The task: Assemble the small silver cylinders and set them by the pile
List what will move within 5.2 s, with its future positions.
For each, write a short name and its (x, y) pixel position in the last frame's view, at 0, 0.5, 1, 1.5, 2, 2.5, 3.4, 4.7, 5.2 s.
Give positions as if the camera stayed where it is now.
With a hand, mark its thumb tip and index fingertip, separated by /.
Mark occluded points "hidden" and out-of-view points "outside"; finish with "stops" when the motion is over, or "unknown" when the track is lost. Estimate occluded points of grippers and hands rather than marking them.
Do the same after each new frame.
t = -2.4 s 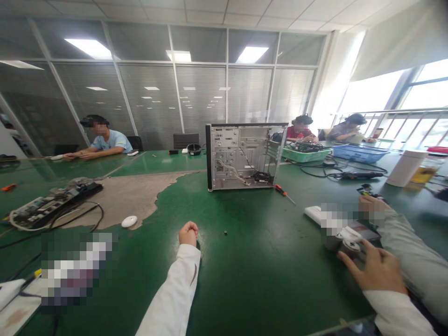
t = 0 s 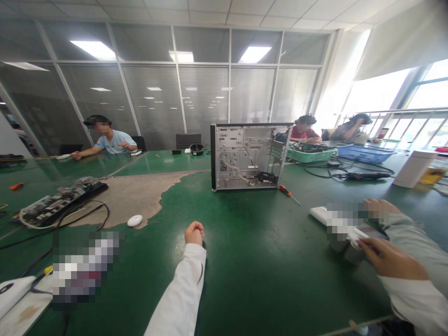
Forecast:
small silver cylinder: (339, 243) (339, 243) (298, 236) (265, 231) (218, 227) (221, 227) (225, 228) (225, 224) (226, 221)
left hand: (200, 234)/(202, 230) (200, 234)/(202, 229) (199, 234)/(201, 230) (201, 234)/(203, 230) (209, 235)/(215, 229) (211, 236)/(217, 229) (213, 237)/(219, 232) (218, 222)/(221, 229) (224, 231)/(219, 221)

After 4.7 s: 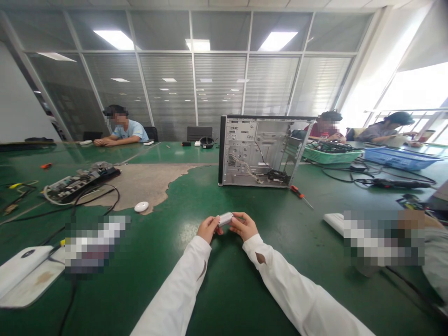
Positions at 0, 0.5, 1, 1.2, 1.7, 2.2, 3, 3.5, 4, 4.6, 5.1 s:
left hand: (220, 217)/(222, 224) (225, 226)/(220, 216) (220, 218)/(219, 223) (221, 218)/(220, 222) (224, 220)/(219, 215) (227, 224)/(221, 214) (230, 227)/(227, 216) (228, 224)/(224, 216) (222, 219)/(215, 223) (230, 229)/(226, 226) (228, 230)/(224, 224)
right hand: (233, 218)/(234, 215) (235, 215)/(237, 214) (232, 217)/(234, 213) (232, 216)/(234, 213) (232, 215)/(234, 212) (233, 216)/(234, 217) (230, 219)/(227, 222) (230, 217)/(228, 223) (228, 223)/(228, 218) (231, 223)/(230, 212) (230, 227)/(229, 211)

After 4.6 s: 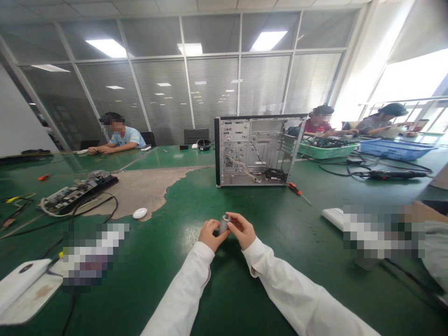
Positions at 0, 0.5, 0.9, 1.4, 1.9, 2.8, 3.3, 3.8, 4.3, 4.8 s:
small silver cylinder: (224, 224) (223, 225) (224, 227) (224, 228) (223, 227) (222, 226) (222, 225) (222, 226) (226, 233) (345, 276)
tiny dark metal gear: hidden hidden hidden hidden (222, 220) (232, 231) stops
left hand: (229, 232)/(226, 229) (227, 233)/(224, 227) (229, 237)/(223, 227) (228, 239)/(222, 227) (227, 237)/(222, 227) (226, 236)/(221, 227) (225, 236)/(220, 227) (225, 237)/(220, 228) (220, 239)/(225, 231) (218, 235)/(223, 228)
right hand: (230, 225)/(228, 215) (229, 230)/(227, 213) (234, 231)/(230, 215) (236, 226)/(234, 218) (225, 225)/(222, 222) (247, 225)/(239, 220) (249, 222)/(241, 218) (244, 225)/(236, 213) (228, 241)/(223, 224) (335, 285)/(337, 259)

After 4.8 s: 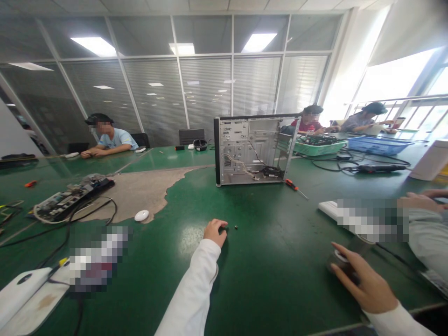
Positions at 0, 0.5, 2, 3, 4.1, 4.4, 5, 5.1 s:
small silver cylinder: (360, 245) (360, 245) (360, 245) (358, 242) (240, 224) (234, 222) (229, 216) (228, 216)
small silver cylinder: (343, 261) (380, 252) stops
left hand: (223, 232)/(227, 226) (223, 232)/(227, 226) (221, 230)/(226, 224) (221, 230)/(226, 224) (219, 230)/(225, 223) (227, 230)/(230, 222) (230, 222)/(226, 214) (231, 222)/(226, 214)
right hand: (335, 270)/(336, 246) (359, 248)/(381, 232) (380, 240)/(388, 236) (356, 238)/(350, 226) (238, 230)/(236, 216) (234, 225)/(232, 216) (237, 213)/(240, 212) (236, 213)/(238, 214)

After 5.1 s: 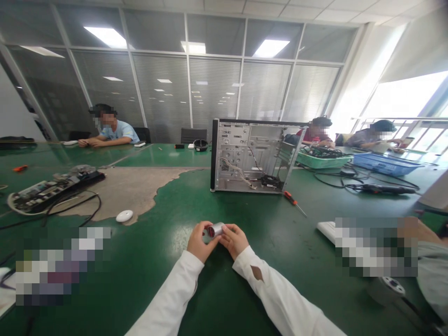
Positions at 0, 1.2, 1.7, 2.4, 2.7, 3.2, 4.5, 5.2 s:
small silver cylinder: (215, 230) (221, 239) (216, 232) (209, 228) (209, 230) (216, 235) (216, 238) (217, 241)
left hand: (217, 237)/(213, 227) (226, 246)/(219, 238) (218, 236)/(212, 227) (213, 233)/(207, 224) (213, 235)/(207, 227) (216, 242)/(215, 232) (219, 251)/(217, 232) (194, 236)/(196, 231)
right hand: (224, 227)/(226, 227) (220, 232)/(212, 242) (219, 235)/(213, 246) (222, 237)/(218, 240) (224, 238)/(219, 235) (225, 234)/(226, 229) (226, 249)/(222, 228) (227, 238)/(227, 229)

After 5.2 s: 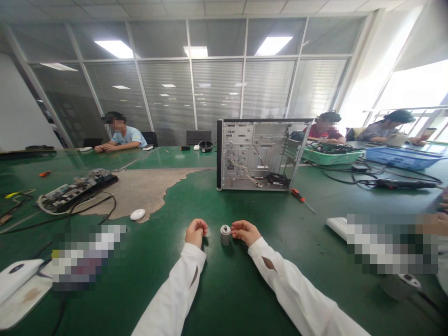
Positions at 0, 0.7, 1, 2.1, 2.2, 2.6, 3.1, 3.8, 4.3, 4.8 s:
small silver cylinder: (225, 235) (225, 235) (225, 235) (225, 235) (225, 235) (225, 235) (225, 235) (225, 235) (225, 237) (349, 305)
tiny dark metal gear: hidden (224, 225) (228, 219) (238, 230) (237, 237) stops
right hand: (235, 233)/(235, 225) (227, 231)/(223, 226) (230, 223)/(229, 220) (241, 233)/(238, 232) (239, 237)/(237, 239) (261, 213)/(261, 213) (265, 214)/(265, 211) (258, 217)/(260, 214) (223, 242)/(218, 228) (342, 317)/(340, 284)

